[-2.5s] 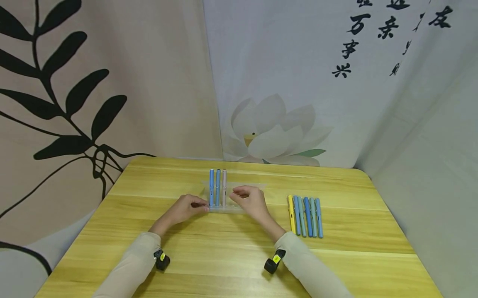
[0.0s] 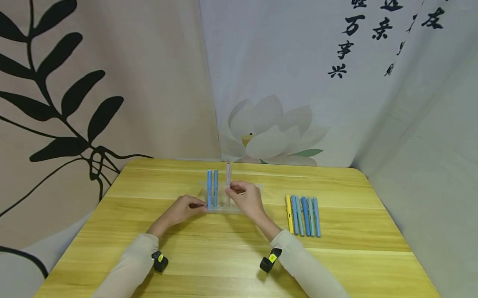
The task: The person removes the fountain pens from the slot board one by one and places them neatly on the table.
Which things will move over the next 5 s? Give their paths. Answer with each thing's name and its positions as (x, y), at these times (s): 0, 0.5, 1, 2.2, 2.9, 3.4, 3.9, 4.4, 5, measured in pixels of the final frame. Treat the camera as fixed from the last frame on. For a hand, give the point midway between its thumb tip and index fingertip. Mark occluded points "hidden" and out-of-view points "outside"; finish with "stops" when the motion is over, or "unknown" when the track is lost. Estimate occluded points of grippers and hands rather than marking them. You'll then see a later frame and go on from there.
pale pink fountain pen: (228, 184) (240, 186) (254, 187) (290, 189) (310, 193) (317, 197) (323, 202) (325, 208) (326, 214)
right hand: (222, 188) (234, 189) (248, 189) (284, 192) (303, 195) (311, 199) (318, 203) (320, 209) (321, 214)

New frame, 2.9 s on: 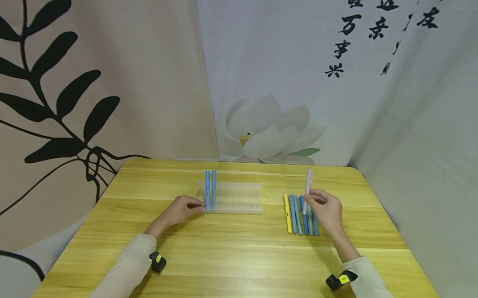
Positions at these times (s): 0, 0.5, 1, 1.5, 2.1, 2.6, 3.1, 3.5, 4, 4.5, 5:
pale pink fountain pen: (308, 192) (315, 196) (321, 201) (323, 207) (324, 213) (323, 215) (322, 216) stops
right hand: (301, 194) (309, 198) (316, 202) (318, 207) (318, 212) (318, 214) (317, 215) (317, 215) (316, 206) (299, 195) (278, 189)

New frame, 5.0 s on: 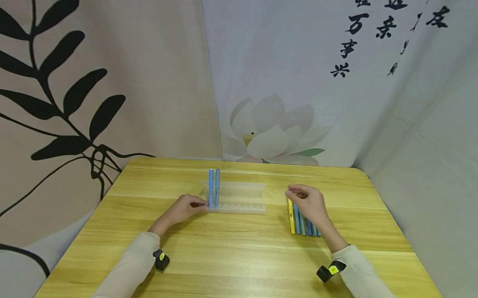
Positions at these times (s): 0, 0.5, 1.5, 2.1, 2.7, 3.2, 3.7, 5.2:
gray-blue fountain pen: (217, 188) (217, 188) (217, 188) (217, 188) (217, 188) (217, 188) (219, 186) (245, 186)
right hand: (281, 190) (260, 187) (225, 193) (216, 191) (212, 193) (212, 193) (213, 189) (238, 189)

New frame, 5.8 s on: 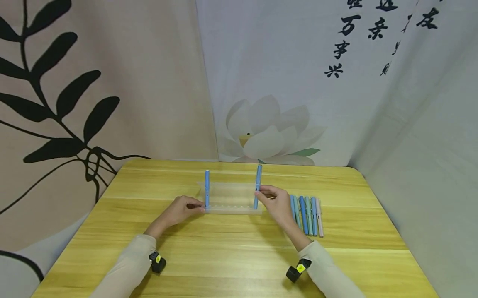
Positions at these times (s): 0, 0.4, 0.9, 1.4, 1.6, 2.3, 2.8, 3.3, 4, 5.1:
gray-blue fountain pen: (258, 187) (269, 188) (280, 191) (295, 195) (302, 195) (321, 202) (329, 208) (330, 212) (329, 215) (327, 216)
right hand: (252, 190) (263, 191) (275, 194) (289, 197) (296, 198) (316, 203) (323, 209) (325, 213) (324, 216) (313, 199)

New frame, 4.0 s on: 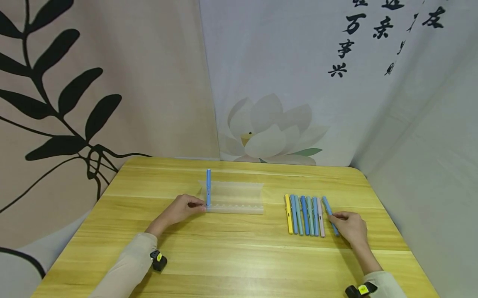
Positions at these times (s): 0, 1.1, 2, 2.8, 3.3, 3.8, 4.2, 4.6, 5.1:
right hand: (326, 216) (315, 200) (274, 192) (238, 191) (222, 193) (211, 193) (205, 192) stops

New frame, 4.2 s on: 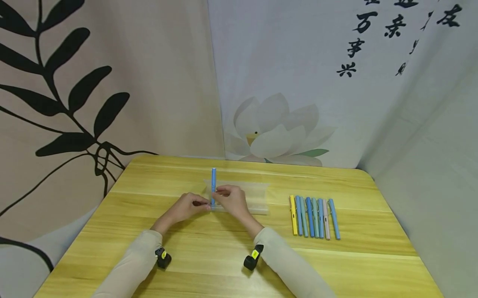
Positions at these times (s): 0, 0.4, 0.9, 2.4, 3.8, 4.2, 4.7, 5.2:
bright blue fountain pen: (214, 187) (214, 187) (213, 187) (230, 182) (266, 186) (277, 188) (293, 190) (306, 194)
right hand: (209, 191) (207, 192) (207, 192) (224, 185) (260, 189) (270, 191) (286, 194) (299, 197)

